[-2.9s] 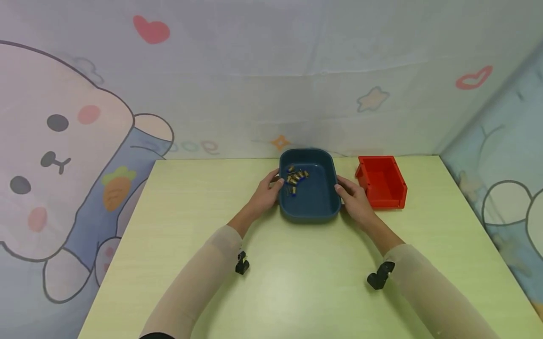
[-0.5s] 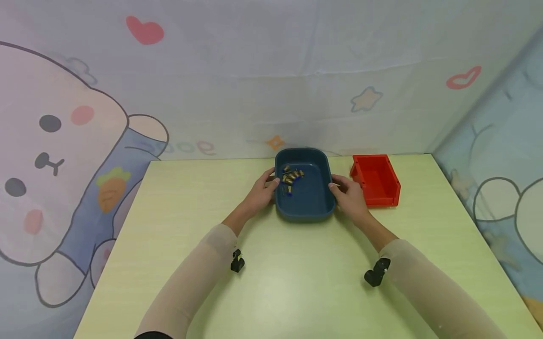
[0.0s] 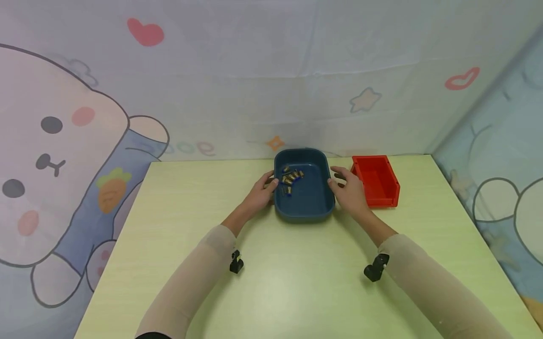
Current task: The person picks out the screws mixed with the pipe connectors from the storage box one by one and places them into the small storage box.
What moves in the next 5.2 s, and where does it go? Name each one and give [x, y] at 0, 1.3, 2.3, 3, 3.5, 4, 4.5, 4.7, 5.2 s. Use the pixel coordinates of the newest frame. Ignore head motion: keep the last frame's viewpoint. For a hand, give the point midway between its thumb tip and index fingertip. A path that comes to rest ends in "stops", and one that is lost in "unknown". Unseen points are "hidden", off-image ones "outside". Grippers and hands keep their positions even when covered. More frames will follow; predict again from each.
right hand: [324, 173] [297, 170] [285, 178] [282, 184] [283, 187] stops

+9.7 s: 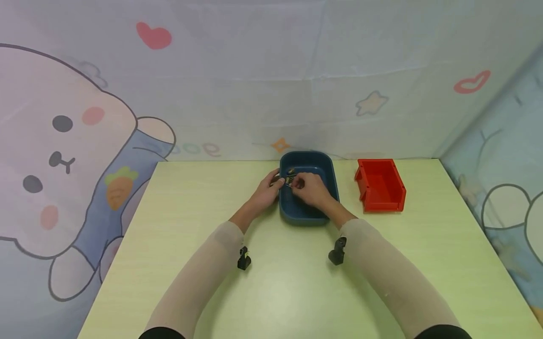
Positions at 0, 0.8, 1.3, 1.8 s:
thin metal screw: [290, 186] [299, 189] [305, 191] [313, 190]
right hand: [290, 187] [300, 189] [305, 191] [312, 190]

